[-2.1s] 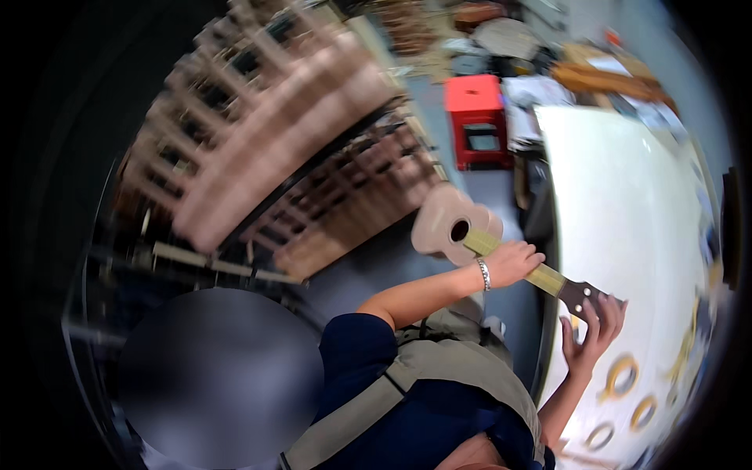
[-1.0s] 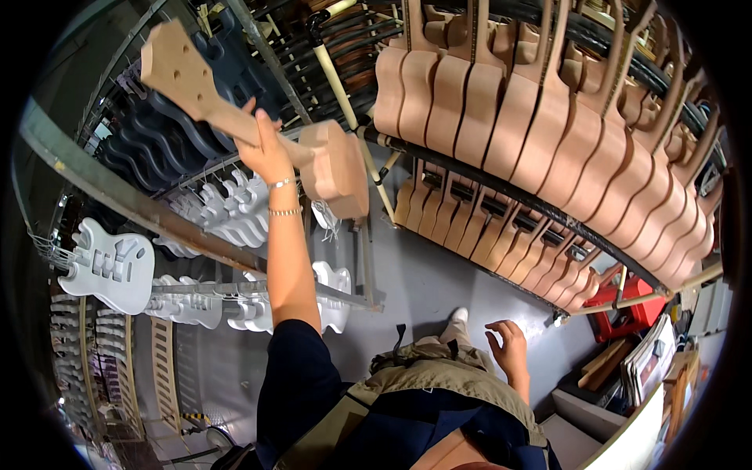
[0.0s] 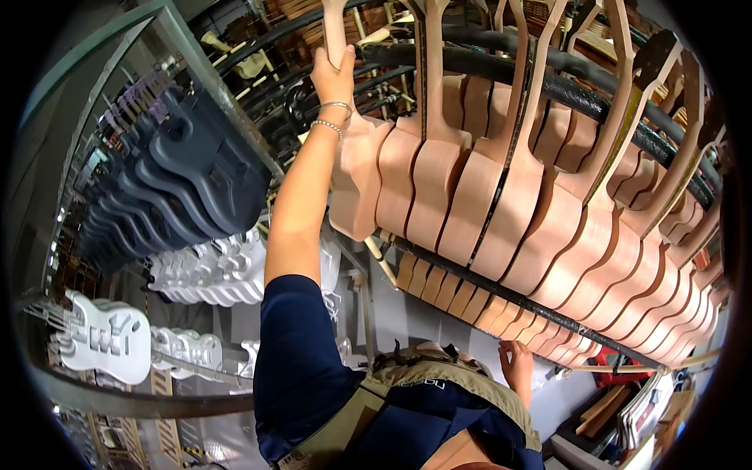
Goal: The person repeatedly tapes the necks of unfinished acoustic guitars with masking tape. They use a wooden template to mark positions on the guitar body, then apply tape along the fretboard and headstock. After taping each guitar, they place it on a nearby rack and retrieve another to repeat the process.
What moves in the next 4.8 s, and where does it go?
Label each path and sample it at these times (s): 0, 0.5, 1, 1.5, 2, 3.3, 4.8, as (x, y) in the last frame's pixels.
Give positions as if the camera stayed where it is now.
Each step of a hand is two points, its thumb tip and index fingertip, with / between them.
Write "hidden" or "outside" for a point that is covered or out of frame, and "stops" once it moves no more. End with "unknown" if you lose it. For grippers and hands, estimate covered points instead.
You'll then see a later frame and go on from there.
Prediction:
unfinished small wooden guitar: (355, 147) (371, 146) (353, 131) (354, 133) hidden hidden hidden
unfinished small wooden guitar: hidden hidden hidden hidden hidden (604, 378) outside
left hand: (351, 45)/(338, 56) (375, 47)/(353, 45) (365, 49)/(320, 31) (465, 302)/(463, 302) (567, 348)/(562, 345) (587, 368)/(591, 364) outside
right hand: (501, 350)/(504, 347) (492, 361)/(494, 359) (496, 395)/(498, 392) (505, 458)/(508, 456) outside (525, 461)/(525, 461) unknown

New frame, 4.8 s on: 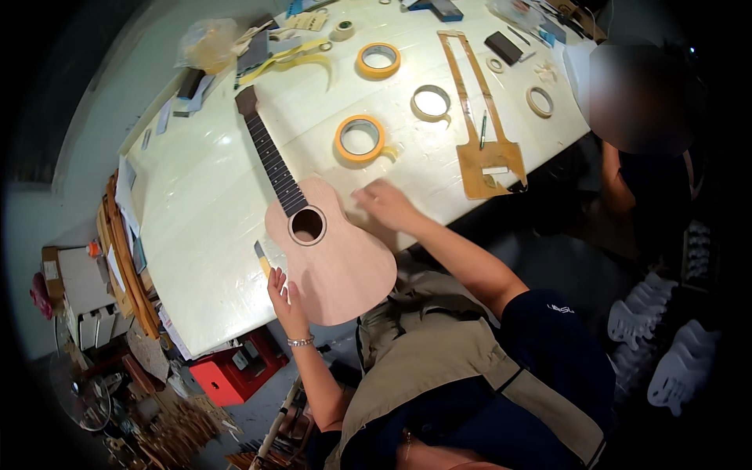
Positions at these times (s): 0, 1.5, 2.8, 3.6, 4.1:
wooden marking template: (482, 135) (299, 207) (322, 230) (482, 154) (484, 148)
green pencil: (483, 130) (319, 226) (354, 247) (538, 168) hidden
left hand: (291, 281)/(275, 269) (377, 306)/(313, 284) (376, 303)/(339, 276) (363, 304)/(315, 277) (350, 304)/(305, 280)
right hand: (355, 200)/(358, 190) (333, 231)/(318, 213) (354, 252)/(359, 249) (525, 160)/(537, 169) (452, 116)/(449, 106)

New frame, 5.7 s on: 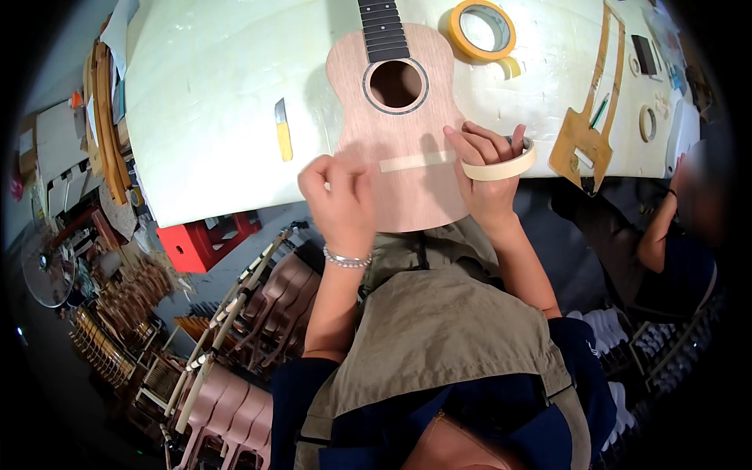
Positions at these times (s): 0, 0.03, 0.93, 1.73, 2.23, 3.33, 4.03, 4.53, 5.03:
unfinished small wooden guitar: (395, 85) (395, 85) (395, 85) (395, 85) (260, 156) (247, 156) stops
narrow cream masking tape roll: (498, 159) (498, 158) (495, 150) (559, 26) stops
wide yellow masking tape roll: (482, 31) (482, 31) (482, 31) (482, 31) (554, 110) (529, 135) (523, 135) stops
yellow-handled blade: (283, 129) (283, 129) (431, 193) (319, 109) (257, 71) (257, 71) (257, 71) (260, 56) (421, 148)
left hand: (385, 176)/(371, 163) (394, 180)/(381, 162) (419, 172)/(409, 176) (295, 38)/(265, 34) (319, 130)/(336, 85) (247, 149)/(223, 134) (286, 164)/(249, 134) (294, 70)/(270, 58) (414, 156)/(387, 110)
right hand: (462, 153)/(447, 131) (462, 153)/(447, 131) (450, 150)/(445, 136) (525, 35)/(539, 17) (537, 121)/(549, 105) (490, 128)/(546, 99) (482, 127)/(545, 102) (477, 122)/(524, 101) (470, 121)/(508, 95)

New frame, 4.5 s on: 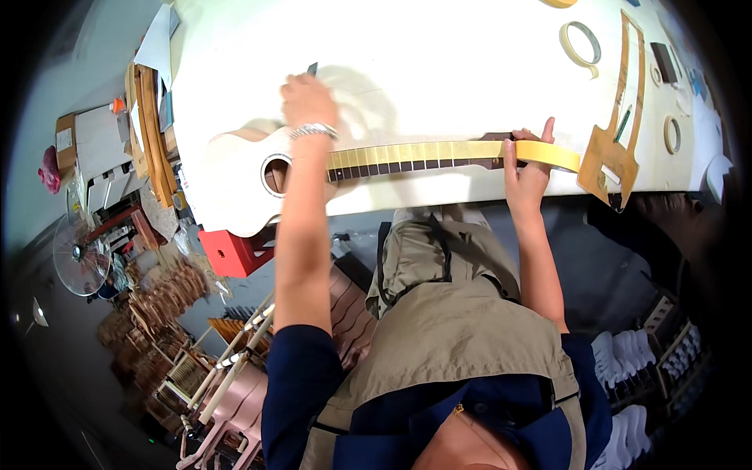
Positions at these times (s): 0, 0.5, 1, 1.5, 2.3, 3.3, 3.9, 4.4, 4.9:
wide yellow masking tape roll: (548, 155) (548, 153) (524, 195) (521, 182) (538, 157) stops
yellow-handled blade: (308, 80) (456, 169) (459, 160) (450, 166) (436, 175) stops
left hand: (338, 93)/(316, 80) (450, 175)/(425, 133) (461, 172)/(446, 134) (463, 193)/(446, 175) (302, 175)/(295, 174) (290, 174)/(289, 173) (297, 171)/(293, 172) (289, 179)/(277, 173) (350, 193)/(304, 160)
right hand: (508, 143)/(551, 121) (502, 142)/(535, 116) (475, 188)/(482, 163) (483, 190)/(507, 164) (507, 149)/(561, 115) (505, 149)/(561, 119) (511, 150)/(566, 127) (510, 148)/(567, 126) (501, 143)/(557, 118)

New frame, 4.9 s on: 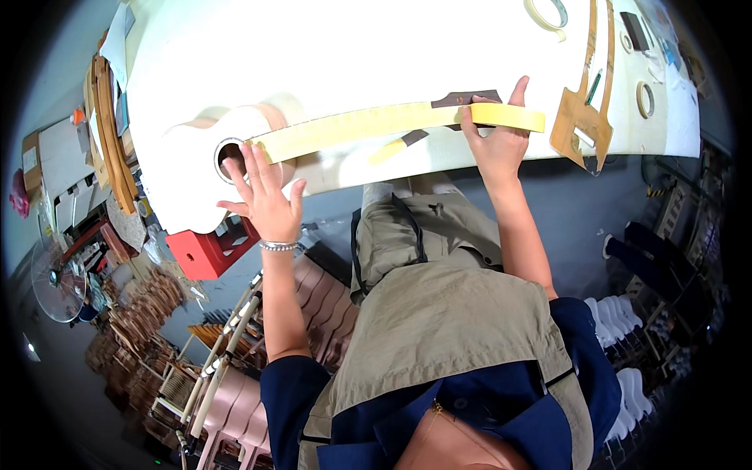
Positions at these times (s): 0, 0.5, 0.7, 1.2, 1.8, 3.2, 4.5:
unfinished small wooden guitar: (253, 155) (253, 155) (253, 155) (253, 155) (253, 155) (309, 285) hidden
wide yellow masking tape roll: (508, 116) (509, 119) (509, 120) (509, 120) (462, 21) stops
yellow-handled blade: (398, 146) (398, 145) (404, 143) (421, 136) (391, 150) stops
left hand: (309, 173)/(257, 144) (408, 159)/(400, 147) (407, 155)/(396, 146) (421, 132)/(407, 102) (414, 160)/(417, 143) (313, 294)/(311, 297) (280, 307)/(285, 300)
right hand: (466, 108)/(525, 77) (464, 114)/(511, 78) (461, 114)/(506, 79) (458, 114)/(495, 78) (458, 54)/(451, 30) (348, 276)/(336, 271) (350, 286)/(342, 279)

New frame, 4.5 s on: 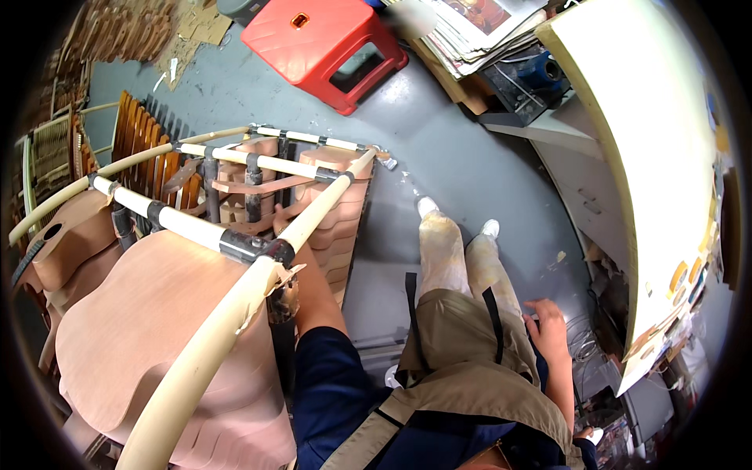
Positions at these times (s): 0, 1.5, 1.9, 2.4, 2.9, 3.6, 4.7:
small wooden guitar with black fretboard: hidden (644, 390) (668, 225) (691, 196) stops
small wooden guitar with brown fretboard: hidden (645, 380) (645, 351) (661, 320) (655, 260) (664, 250) (673, 272)
wooden marking template: (650, 338) (650, 338) (650, 338) (650, 338) (650, 338) (652, 337) (678, 301)
green pencil: (655, 333) (655, 333) (655, 333) (655, 333) (655, 333) hidden (667, 319)
yellow-handled blade: (646, 289) (646, 289) (646, 289) (645, 291) (684, 226) stops
right hand: (527, 318)/(529, 306) (661, 366)/(670, 352) (681, 314)/(678, 307) (691, 284)/(686, 280) (690, 227)/(680, 224) (636, 333)/(643, 333) (650, 307)/(661, 303)

